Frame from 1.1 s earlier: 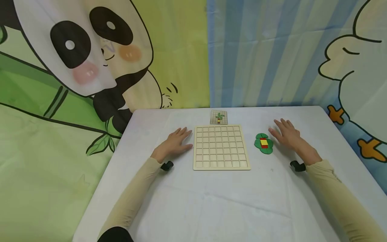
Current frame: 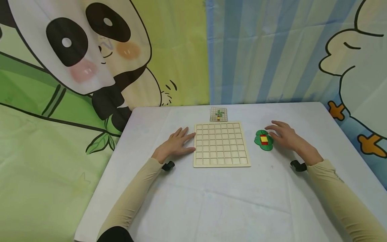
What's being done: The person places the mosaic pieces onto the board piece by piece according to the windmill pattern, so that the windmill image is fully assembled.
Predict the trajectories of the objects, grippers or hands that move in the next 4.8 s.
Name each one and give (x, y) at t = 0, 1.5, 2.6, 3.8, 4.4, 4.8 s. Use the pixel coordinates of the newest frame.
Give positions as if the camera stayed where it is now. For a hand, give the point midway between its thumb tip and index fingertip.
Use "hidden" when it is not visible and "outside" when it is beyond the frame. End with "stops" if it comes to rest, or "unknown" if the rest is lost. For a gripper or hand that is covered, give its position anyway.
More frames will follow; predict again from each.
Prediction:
green quarter-circle mosaic piece: (264, 132) (259, 123) (258, 123) (224, 130) (217, 130) (218, 130)
right hand: (267, 132) (258, 125) (258, 124) (224, 132) (217, 132) (217, 132)

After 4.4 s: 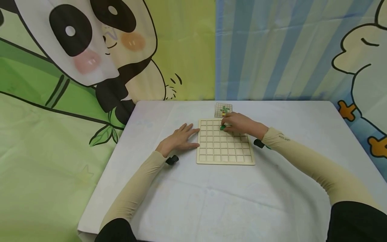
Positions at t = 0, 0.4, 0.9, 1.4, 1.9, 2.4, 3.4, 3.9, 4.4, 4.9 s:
green quarter-circle mosaic piece: (265, 131) (265, 131) (265, 131) (265, 131) (265, 131) (265, 131) (256, 126) (256, 127) (256, 126) (249, 126)
right hand: (222, 129) (222, 129) (222, 128) (227, 127) (239, 125) (257, 124) (255, 128) (257, 130) (257, 129) (250, 129)

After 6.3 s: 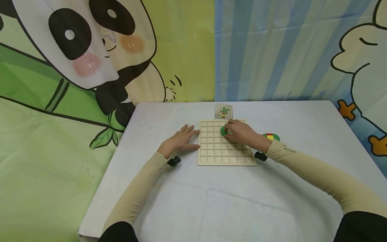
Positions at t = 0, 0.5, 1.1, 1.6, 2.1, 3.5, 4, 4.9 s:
right hand: (224, 136) (224, 136) (224, 135) (223, 135) (222, 132) (244, 127) (262, 135) (275, 139)

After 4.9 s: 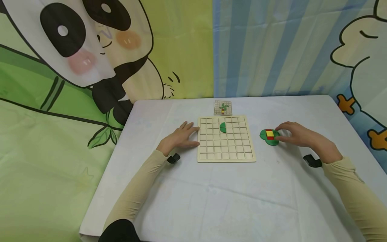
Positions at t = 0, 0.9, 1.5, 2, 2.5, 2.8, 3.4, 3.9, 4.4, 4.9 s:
green quarter-circle mosaic piece: (276, 133) (276, 127) (266, 118) (262, 117) (253, 119) (252, 120) (251, 121) (251, 122) (250, 120) (246, 121)
right hand: (274, 136) (277, 131) (267, 120) (263, 120) (254, 120) (254, 122) (251, 123) (249, 123) (249, 122) (244, 124)

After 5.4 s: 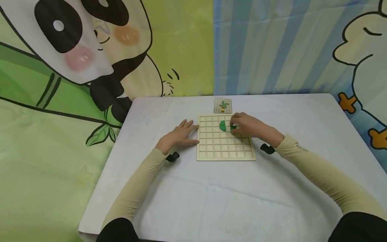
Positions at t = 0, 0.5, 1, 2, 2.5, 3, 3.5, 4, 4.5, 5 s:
green quarter-circle mosaic piece: (233, 128) (224, 134) stops
green quarter-circle mosaic piece: (277, 135) (277, 135) (277, 135) (277, 135) (277, 135) (277, 135) (277, 135) (277, 134) (277, 132) (276, 126)
right hand: (231, 130) (222, 137) (220, 136) (216, 130) (226, 129) (251, 130) (276, 135) (276, 134) (276, 133) (280, 122)

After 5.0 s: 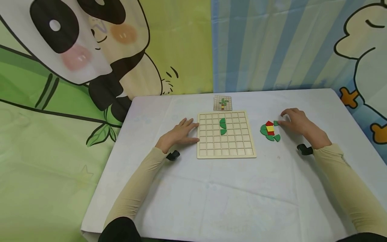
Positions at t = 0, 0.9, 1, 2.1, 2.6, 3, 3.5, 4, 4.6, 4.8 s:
green quarter-circle mosaic piece: (276, 123) (277, 120) (277, 120) (275, 117) (272, 117) (260, 117) (247, 123) (233, 126) (218, 131) (217, 132)
right hand: (281, 119) (276, 121) (276, 121) (277, 120) (273, 119) (261, 120) (248, 124) (234, 128) (218, 133) (217, 134)

